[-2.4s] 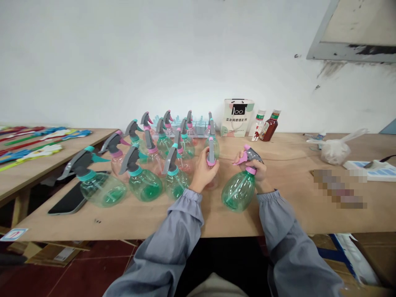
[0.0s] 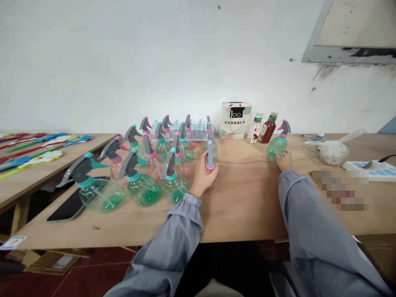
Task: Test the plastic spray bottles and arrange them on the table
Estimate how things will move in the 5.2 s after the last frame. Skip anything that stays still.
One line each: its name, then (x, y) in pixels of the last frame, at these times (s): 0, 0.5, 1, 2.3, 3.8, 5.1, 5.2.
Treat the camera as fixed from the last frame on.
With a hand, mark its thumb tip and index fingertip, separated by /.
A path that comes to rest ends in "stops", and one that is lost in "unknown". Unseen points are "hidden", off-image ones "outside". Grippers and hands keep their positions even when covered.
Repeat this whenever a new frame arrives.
pink spray bottle with pink trigger: (210, 173) (212, 173) (211, 170) (227, 179) (229, 185) stops
green spray bottle with teal trigger: (211, 144) (211, 144) (211, 144) (212, 147) (211, 160) stops
left hand: (216, 165)/(212, 153) (216, 165)/(211, 153) (219, 169)/(211, 152) (220, 153)/(206, 143) (216, 168)/(205, 154) stops
right hand: (274, 153)/(284, 151) (269, 152)/(287, 149) (268, 154)/(280, 150) (227, 160)/(220, 158) (230, 161)/(225, 157) stops

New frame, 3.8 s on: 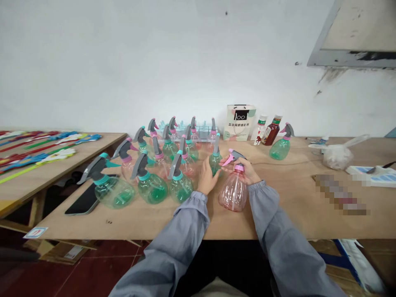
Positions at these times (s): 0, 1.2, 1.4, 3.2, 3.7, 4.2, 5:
pink spray bottle with pink trigger: (234, 186) (236, 187) (236, 187) (298, 157) (296, 154) (293, 151) (293, 151)
green spray bottle with teal trigger: (215, 161) (217, 161) (217, 161) (219, 162) (219, 162) (222, 163) (237, 171)
left hand: (220, 169)/(210, 155) (221, 170)/(211, 155) (221, 170)/(211, 156) (222, 171)/(213, 155) (222, 171)/(213, 155) (226, 174)/(216, 158) (219, 148)/(217, 142)
right hand: (234, 163)/(229, 159) (235, 164)/(229, 160) (235, 163)/(231, 159) (287, 159)/(305, 157) unknown

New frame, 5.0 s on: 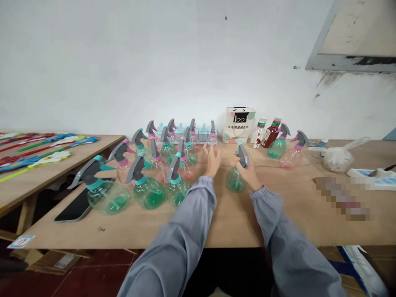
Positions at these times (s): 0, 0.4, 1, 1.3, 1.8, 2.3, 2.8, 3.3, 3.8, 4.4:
green spray bottle with teal trigger: (237, 174) (238, 174) (242, 187) (241, 188) (240, 190) (241, 191) (240, 189) (238, 188) (239, 189) (278, 180)
pink spray bottle with pink trigger: (212, 141) (213, 139) (214, 155) (211, 166) stops
left hand: (219, 151)/(217, 144) (218, 140)/(217, 133) (220, 156)/(221, 150) (217, 169)/(218, 160) (219, 174)/(217, 162) stops
right hand: (237, 162)/(236, 152) (234, 161)/(234, 152) (238, 163)/(231, 158) (237, 167)/(230, 163) (236, 169)/(230, 164) (238, 169)/(233, 165) (239, 168)/(235, 164) (238, 167)/(235, 165) (237, 168)/(233, 164) (280, 158)/(281, 158)

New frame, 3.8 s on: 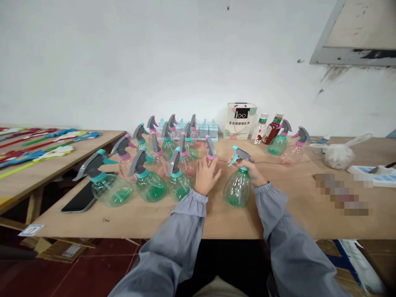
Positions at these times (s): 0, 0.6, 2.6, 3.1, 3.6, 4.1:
green spray bottle with teal trigger: (238, 183) (277, 175) (311, 165) stops
pink spray bottle with pink trigger: (211, 163) (211, 163) (211, 163) (234, 171) (236, 178) (238, 183)
left hand: (219, 169)/(217, 157) (219, 169)/(218, 157) (220, 169)/(219, 158) (239, 184)/(241, 170) (221, 195)/(223, 189) (190, 178)/(171, 167)
right hand: (237, 163)/(233, 159) (280, 154)/(281, 154) (313, 172)/(340, 166) (241, 174)/(249, 154) (229, 163)/(229, 150) (234, 164)/(226, 160)

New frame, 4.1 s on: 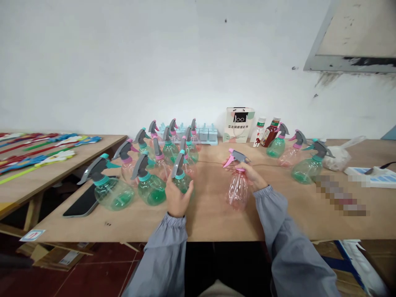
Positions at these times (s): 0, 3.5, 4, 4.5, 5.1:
pink spray bottle with pink trigger: (238, 186) hidden hidden (337, 185) (337, 182)
green spray bottle with teal trigger: (181, 181) (184, 183) (184, 182) (183, 182) (194, 185)
left hand: (191, 181)/(172, 170) (193, 183)/(177, 172) (194, 183)/(176, 172) (193, 183)/(177, 172) (200, 189)/(190, 174)

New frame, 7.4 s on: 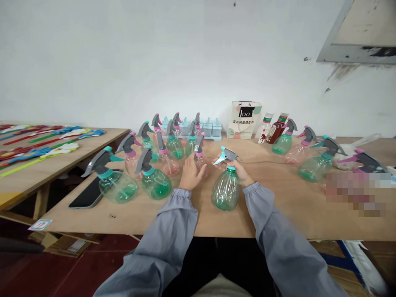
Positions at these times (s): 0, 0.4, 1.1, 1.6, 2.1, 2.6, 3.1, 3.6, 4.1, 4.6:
green spray bottle with teal trigger: (226, 185) (225, 182) (229, 180) (234, 163) (254, 149) (264, 142) (266, 140) (267, 138) (267, 133) (267, 133)
pink spray bottle with pink trigger: (199, 163) (198, 162) (198, 160) (203, 160) (204, 160) (203, 160) (205, 160) (204, 161) (215, 165) (237, 166)
left hand: (205, 165)/(196, 152) (205, 166)/(197, 152) (205, 168)/(195, 152) (208, 170)/(198, 153) (209, 172)/(200, 153) (208, 172)/(199, 153) (209, 172)/(200, 154) (209, 172)/(199, 154) (222, 179)/(209, 162) (200, 142)/(185, 134)
right hand: (227, 163)/(220, 157) (229, 161)/(222, 156) (229, 165)/(221, 159) (240, 154)/(235, 153) unknown

